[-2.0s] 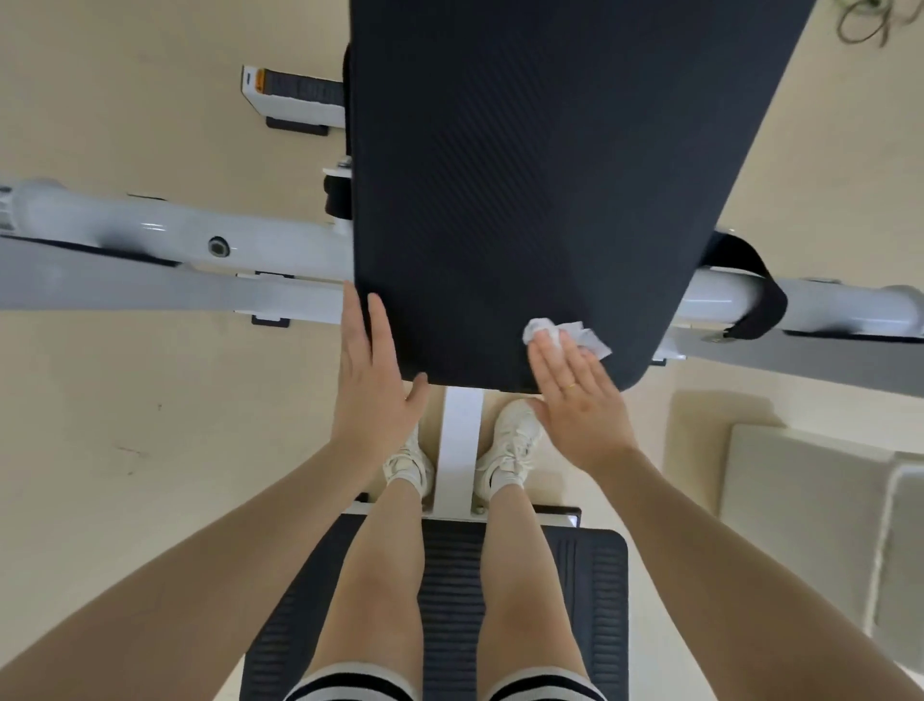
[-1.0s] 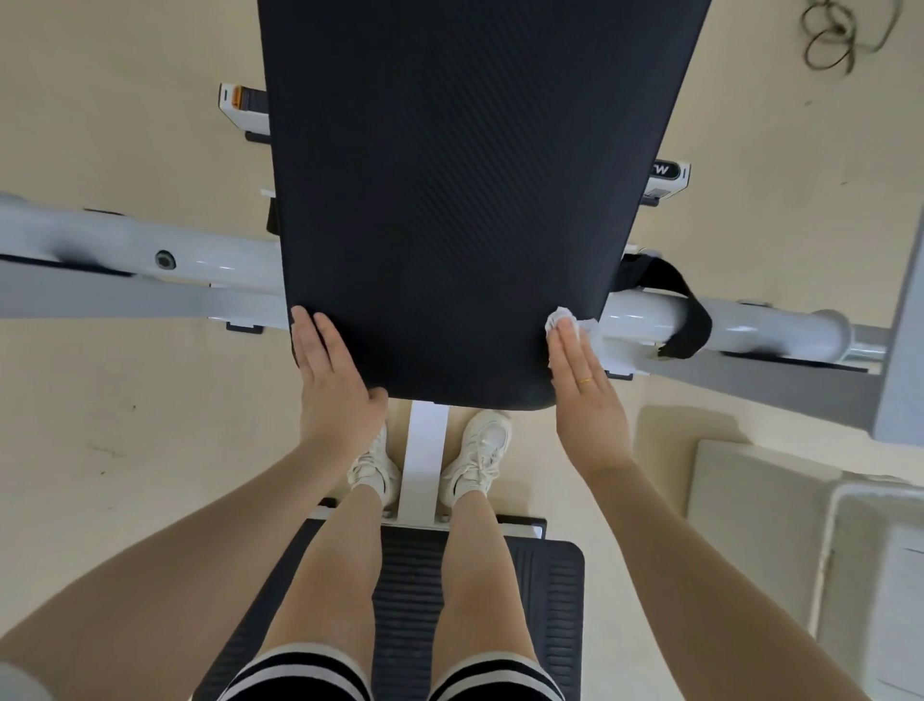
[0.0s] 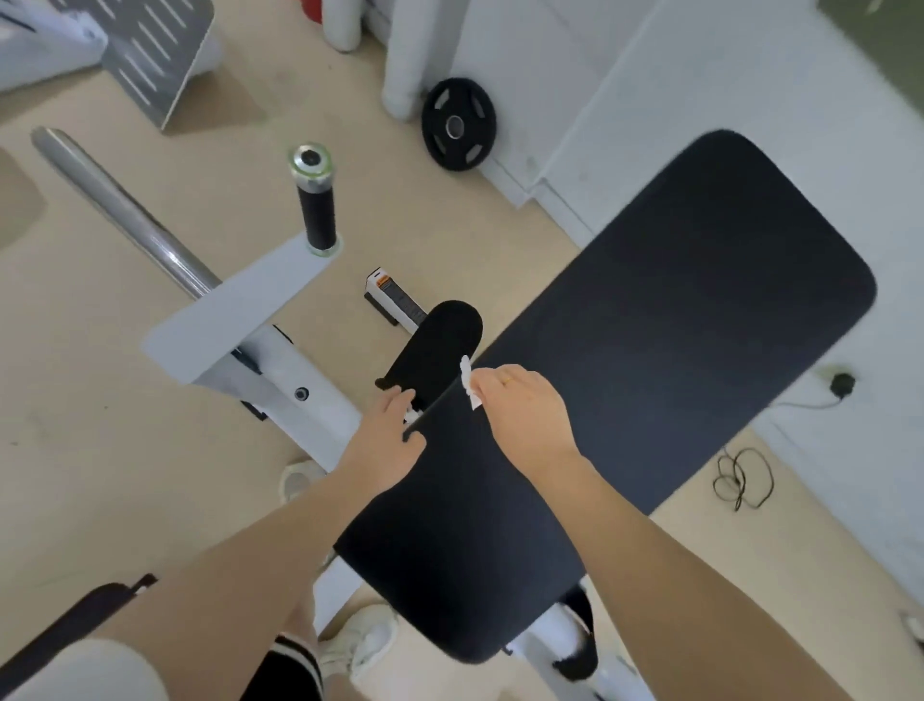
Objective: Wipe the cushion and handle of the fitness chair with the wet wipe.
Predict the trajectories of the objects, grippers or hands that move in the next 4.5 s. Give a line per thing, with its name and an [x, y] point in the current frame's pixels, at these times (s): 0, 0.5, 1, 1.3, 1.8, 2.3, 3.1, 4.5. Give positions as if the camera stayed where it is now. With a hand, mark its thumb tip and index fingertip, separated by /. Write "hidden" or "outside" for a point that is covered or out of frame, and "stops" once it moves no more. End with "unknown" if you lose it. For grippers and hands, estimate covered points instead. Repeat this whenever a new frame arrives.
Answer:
left hand: [417, 428]/[412, 386] [477, 372]/[465, 354] [484, 382]/[474, 362] [493, 372]/[478, 357] [537, 305]/[533, 295] [535, 312]/[530, 299] [589, 241]/[596, 228] [702, 152]/[712, 141]
right hand: [505, 443]/[486, 413] [496, 331]/[492, 336] [532, 286]/[548, 286] [498, 337]/[524, 324] [595, 230]/[616, 236] [554, 287]/[563, 282] [618, 206]/[636, 214] [828, 206]/[805, 245]

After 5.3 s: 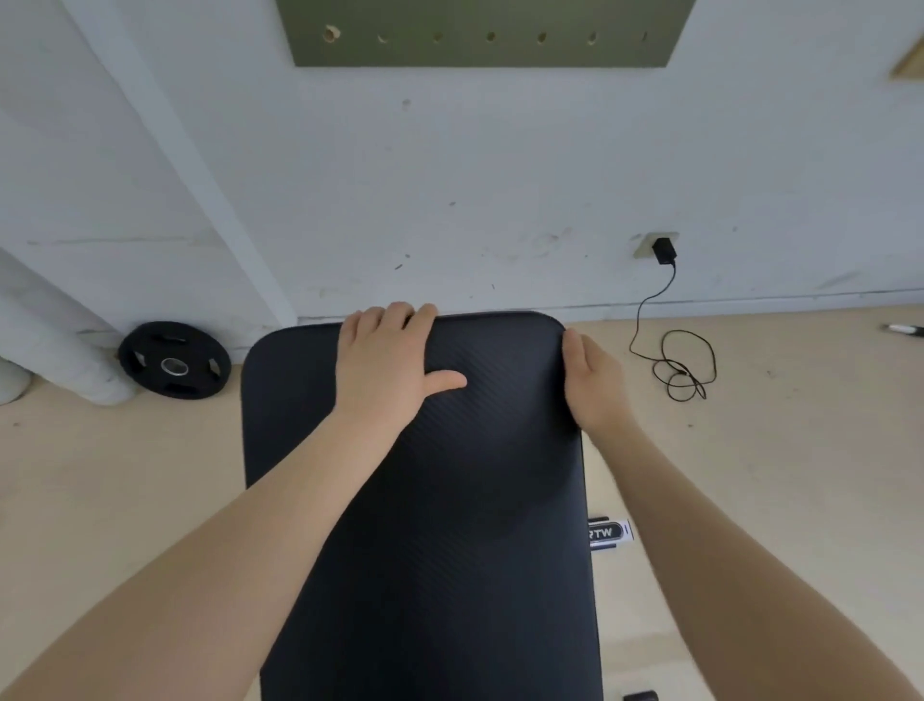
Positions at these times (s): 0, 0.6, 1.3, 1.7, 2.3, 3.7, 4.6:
white wet wipe: hidden hidden hidden [593, 560] outside outside outside
left hand: [469, 368]/[432, 300] [526, 438]/[519, 352] [563, 572]/[560, 454] [568, 627]/[583, 547] outside/[570, 678] outside outside
right hand: [570, 331]/[558, 368] [596, 522]/[563, 508] [600, 603]/[580, 566] [585, 597]/[588, 525] outside outside outside

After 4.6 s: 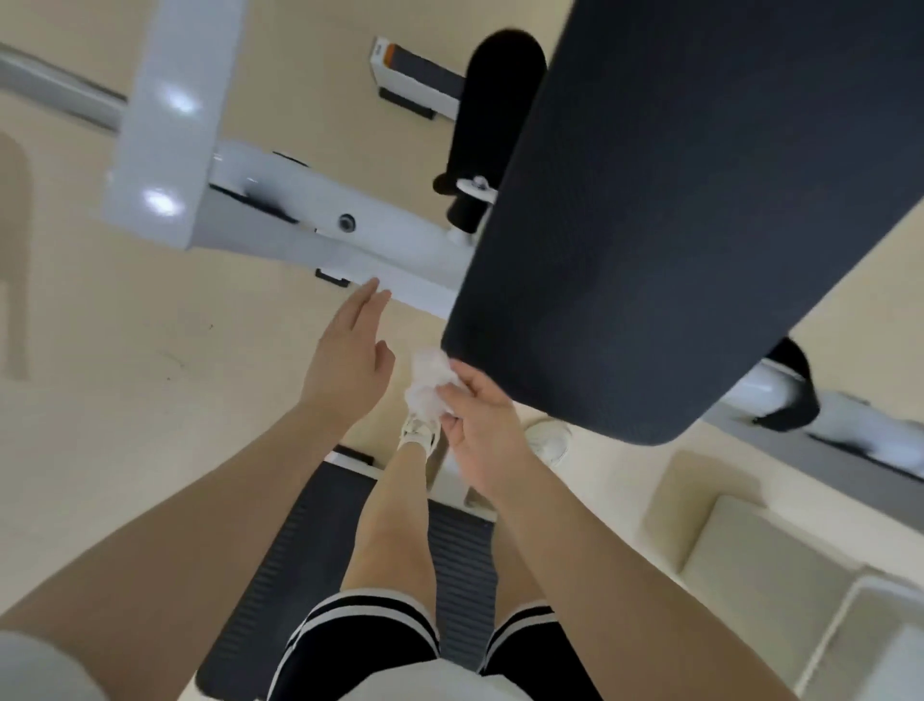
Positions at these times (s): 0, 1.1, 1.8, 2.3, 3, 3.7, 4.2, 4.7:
white wet wipe: [430, 383] [463, 250] [520, 88] [429, 25] outside outside outside outside
left hand: [376, 343]/[382, 289] [452, 312]/[454, 296] [477, 260]/[480, 240] [416, 209]/[428, 182] outside outside outside outside
right hand: [437, 386]/[434, 360] [484, 244]/[463, 232] [481, 176]/[534, 150] [552, 59]/[553, 56] outside outside outside outside

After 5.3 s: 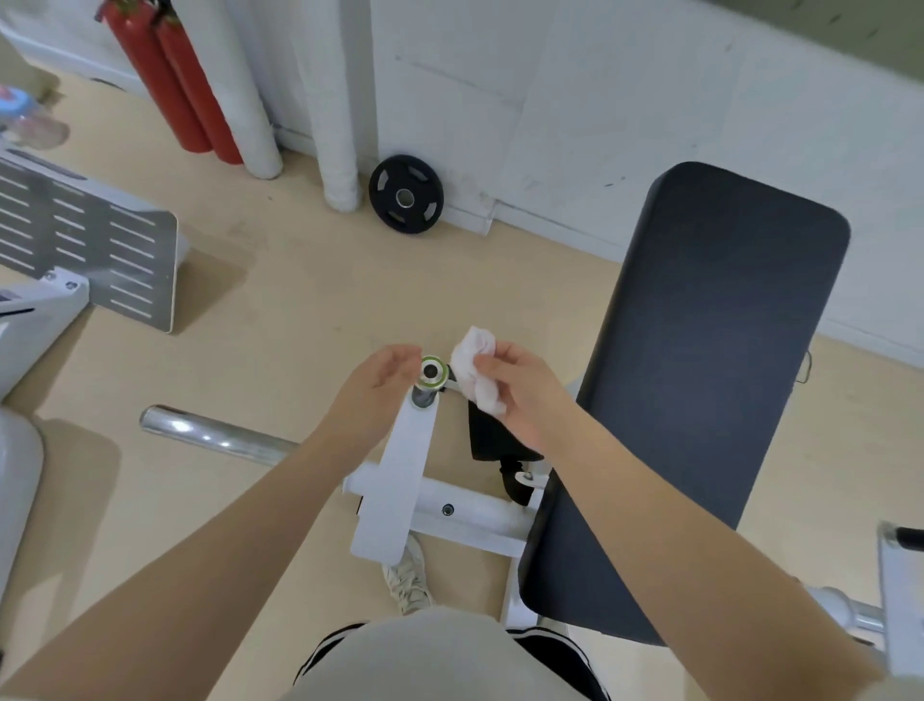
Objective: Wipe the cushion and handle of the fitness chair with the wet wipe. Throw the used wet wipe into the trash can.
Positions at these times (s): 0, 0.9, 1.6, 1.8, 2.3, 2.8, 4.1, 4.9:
white wet wipe: [475, 369] [897, 529] outside outside [918, 553] outside outside outside
left hand: [416, 357]/[427, 352] [903, 516]/[893, 515] outside outside outside outside outside outside
right hand: [474, 361]/[464, 354] [907, 575]/[859, 547] outside outside [918, 550]/[921, 547] outside outside outside

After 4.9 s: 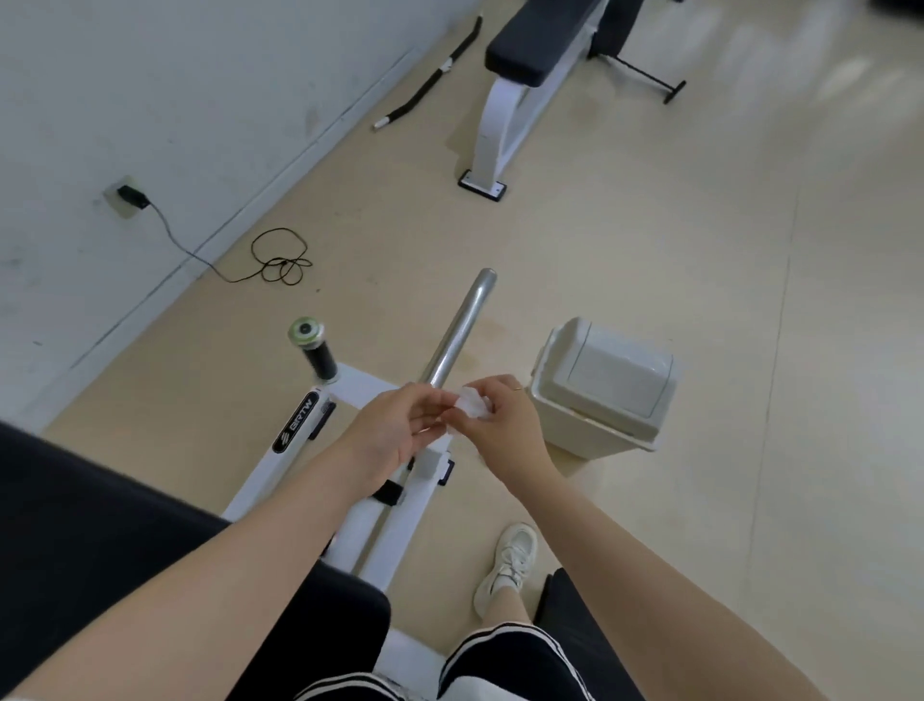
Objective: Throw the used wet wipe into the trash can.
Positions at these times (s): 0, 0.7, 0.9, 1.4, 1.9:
white wet wipe: [471, 403] [642, 378] [631, 399] [611, 389] hidden
white trash can swing lid: [614, 373] [614, 373] [617, 368] [626, 352] [629, 350]
left hand: [432, 390]/[462, 402] [591, 355]/[591, 372] [591, 348]/[580, 363] [594, 333]/[583, 355] [597, 319]/[592, 341]
right hand: [445, 410]/[456, 400] [638, 374]/[639, 381] [632, 394]/[632, 401] [617, 391]/[617, 394] [621, 375]/[619, 383]

